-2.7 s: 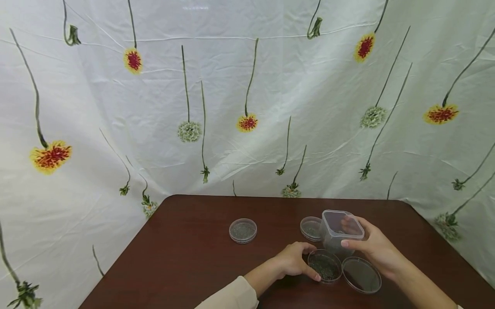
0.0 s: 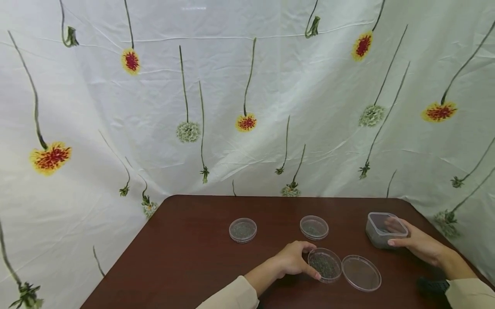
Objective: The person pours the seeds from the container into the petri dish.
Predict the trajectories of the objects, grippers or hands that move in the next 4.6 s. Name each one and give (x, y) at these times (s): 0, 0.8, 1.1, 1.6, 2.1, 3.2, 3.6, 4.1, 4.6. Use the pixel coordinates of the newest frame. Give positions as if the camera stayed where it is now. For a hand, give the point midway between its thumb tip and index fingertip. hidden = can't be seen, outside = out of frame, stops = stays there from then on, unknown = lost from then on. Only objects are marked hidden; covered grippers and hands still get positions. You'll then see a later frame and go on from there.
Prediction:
clear round petri dish lid: (361, 273) (361, 273) (361, 273) (361, 273) (361, 273) (364, 272) (362, 271) (359, 264) (350, 258)
right hand: (378, 228) (391, 215) (390, 208) (364, 221) (353, 245) (357, 262) (354, 264) (349, 257) (338, 249)

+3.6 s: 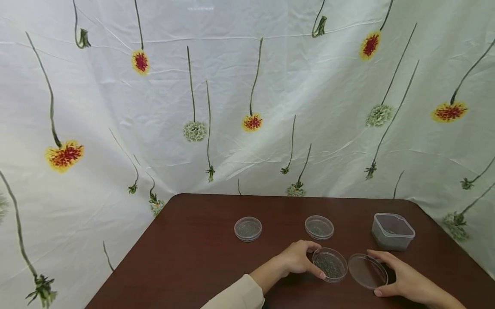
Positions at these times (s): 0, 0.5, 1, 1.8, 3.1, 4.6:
clear round petri dish lid: (367, 271) (365, 264) (355, 258) (339, 253) (331, 263) (330, 264)
left hand: (313, 261) (313, 262) (313, 261) (314, 261) (312, 262) (215, 196)
right hand: (360, 265) (354, 257) (343, 249) (323, 247) (320, 260) (334, 204)

